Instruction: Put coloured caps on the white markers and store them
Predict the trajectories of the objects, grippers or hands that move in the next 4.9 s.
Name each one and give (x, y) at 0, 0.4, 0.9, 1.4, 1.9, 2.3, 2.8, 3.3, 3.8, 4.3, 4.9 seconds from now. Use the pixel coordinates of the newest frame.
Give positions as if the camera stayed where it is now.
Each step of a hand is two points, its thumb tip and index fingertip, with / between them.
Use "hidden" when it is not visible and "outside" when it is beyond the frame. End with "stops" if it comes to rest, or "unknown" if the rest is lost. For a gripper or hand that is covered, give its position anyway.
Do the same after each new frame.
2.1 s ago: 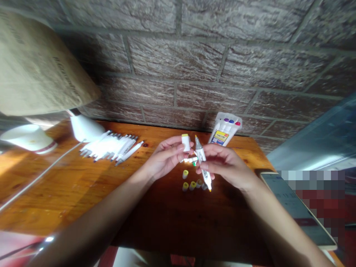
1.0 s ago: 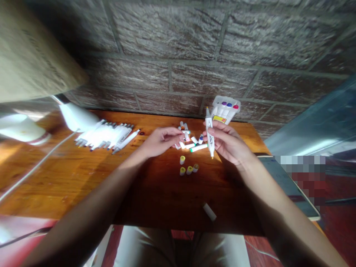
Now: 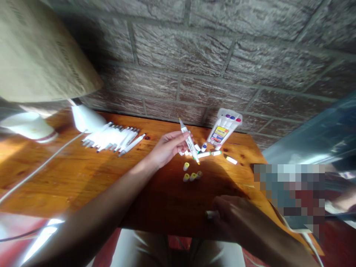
white dual-tip marker: (189, 142) (187, 140) (187, 144) (188, 158) (194, 163) (196, 163) (191, 156) (191, 154) (190, 154) (195, 157) (194, 157)
white cap with ochre end: (212, 215) (212, 168) (211, 155) (216, 146) (219, 143) (218, 146) (216, 161) (212, 168) stops
white cap with yellow end: (231, 160) hidden hidden hidden hidden hidden hidden (231, 159) (217, 149) (208, 154) (209, 154)
left hand: (188, 135)/(192, 139) (186, 132)/(189, 135) (188, 133)/(191, 136) (193, 154)/(194, 154) (198, 162)/(199, 160) (200, 163)/(199, 161) (196, 150)/(199, 151) (194, 148)/(197, 148) (194, 147)/(197, 149) (198, 152)/(202, 154) (197, 151)/(201, 153)
right hand: (215, 216)/(218, 223) (213, 176)/(214, 173) (212, 161)/(214, 153) (216, 154)/(220, 152) (213, 152)/(209, 144) (211, 156)/(205, 148) (211, 168)/(209, 164) (226, 164)/(222, 156) (219, 157)/(215, 149) (210, 161)/(207, 151) (212, 160)/(208, 150)

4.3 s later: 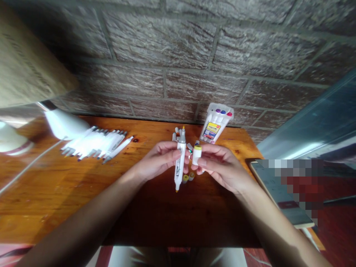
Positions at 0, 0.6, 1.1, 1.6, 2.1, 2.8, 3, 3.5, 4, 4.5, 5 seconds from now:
white dual-tip marker: (180, 159) (179, 160) (179, 160) (180, 160) (181, 161) (178, 167) (177, 170) (179, 172) (179, 172) (179, 170) (175, 168)
white cap with yellow end: (196, 155) (197, 155) (197, 155) (196, 156) (196, 158) (205, 146) stops
left hand: (183, 154)/(190, 156) (181, 153)/(189, 154) (182, 152)/(189, 154) (182, 153)/(190, 155) (181, 155)/(190, 155) (185, 157)/(192, 160) (185, 159)/(193, 162) (187, 160)/(195, 164) (189, 158)/(197, 164) (189, 157)/(197, 164) (183, 153)/(192, 161)
right hand: (198, 163)/(195, 151) (200, 162)/(196, 150) (199, 162)/(194, 150) (197, 164)/(195, 151) (198, 166)/(196, 152) (204, 153)/(205, 142) stops

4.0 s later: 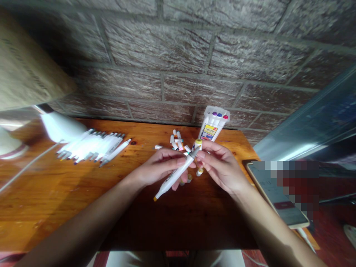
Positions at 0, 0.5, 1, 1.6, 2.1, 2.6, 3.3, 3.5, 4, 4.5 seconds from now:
white dual-tip marker: (176, 174) (176, 173) (172, 170) (175, 161) (177, 165) (178, 167) (182, 173) (181, 172) (183, 169) (184, 170)
white cap with yellow end: (198, 146) (199, 146) (199, 148) (201, 148) (201, 149) (201, 150) (209, 142) (207, 143) (200, 149) (199, 150)
left hand: (186, 160)/(194, 166) (186, 159)/(194, 166) (180, 155)/(189, 163) (179, 150)/(188, 151) (182, 157)/(186, 155) (183, 160)/(188, 159) (190, 167)/(192, 167) (190, 168)/(191, 167) (193, 165)/(193, 166) (193, 163)/(199, 168)
right hand: (199, 155)/(197, 146) (199, 154)/(199, 146) (199, 153)/(199, 146) (200, 154)/(200, 146) (197, 159)/(202, 148) (200, 158)/(202, 148) (207, 147)/(206, 139) (205, 149)/(204, 142) (199, 156)/(197, 147) (198, 155)/(193, 147)

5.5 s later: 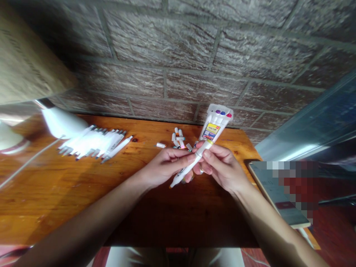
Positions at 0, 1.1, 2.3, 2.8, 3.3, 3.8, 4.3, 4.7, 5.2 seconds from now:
white dual-tip marker: (189, 166) (175, 144) (168, 137) (167, 136) (169, 134) stops
white cap with yellow end: (205, 148) (175, 122) (161, 118) (162, 118) (156, 122) (151, 121) stops
white cap with yellow end: (184, 180) (184, 180) hidden (197, 165) (198, 149) stops
left hand: (195, 159)/(199, 171) (175, 135)/(179, 131) (165, 127)/(169, 124) (165, 127)/(169, 117) (164, 126)/(165, 125) (163, 124)/(164, 125) (163, 125)/(163, 124) (163, 127)/(165, 120) (164, 129)/(162, 120)
right hand: (203, 153)/(195, 148) (199, 165)/(196, 163) unknown

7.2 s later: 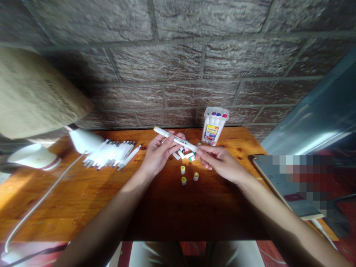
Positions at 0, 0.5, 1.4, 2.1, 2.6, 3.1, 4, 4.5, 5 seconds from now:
white cap with yellow end: (159, 131) (159, 135) (158, 135) (156, 135) (158, 139) (161, 136) (159, 141) (160, 140) (162, 139)
left hand: (174, 137)/(174, 134) (173, 137)/(175, 134) (176, 138)/(176, 138) (177, 138)/(179, 136) (180, 140)/(181, 140) (180, 143)/(179, 138) (184, 146)/(183, 143) stops
right hand: (197, 153)/(192, 155) (197, 151)/(190, 147) (196, 153)/(190, 146) (196, 153)/(191, 142) (197, 152)/(194, 143) stops

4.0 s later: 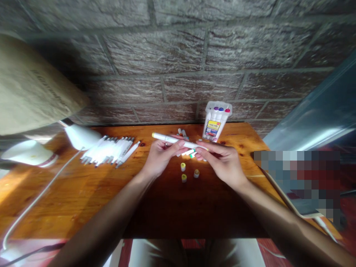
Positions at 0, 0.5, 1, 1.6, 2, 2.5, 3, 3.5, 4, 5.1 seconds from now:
white dual-tip marker: (179, 142) (179, 143) (181, 142) (185, 146) (186, 146) (196, 149) (196, 156) (195, 158) stops
white cap with yellow end: (159, 136) (159, 136) (161, 134) (166, 134) (166, 137) hidden hidden hidden hidden hidden
white cap with yellow end: (200, 148) (199, 148) (201, 149) (205, 158) (211, 153) (218, 146) (216, 156) (209, 156) (207, 157) (210, 154)
left hand: (184, 143)/(183, 139) (185, 143)/(184, 140) (184, 140)/(183, 138) (187, 143)/(188, 147) (187, 142)/(187, 138) (191, 155)/(194, 148) (196, 163)/(195, 154) (193, 163)/(201, 152) (196, 165)/(199, 154) (196, 161)/(195, 156)
right hand: (198, 151)/(195, 143) (197, 151)/(194, 144) (198, 148)/(194, 141) (200, 145)/(191, 146) (198, 149)/(194, 147) (203, 148)/(199, 147) (208, 136)/(196, 154) (201, 142)/(198, 148) (203, 147)/(199, 148) (204, 140)/(203, 149)

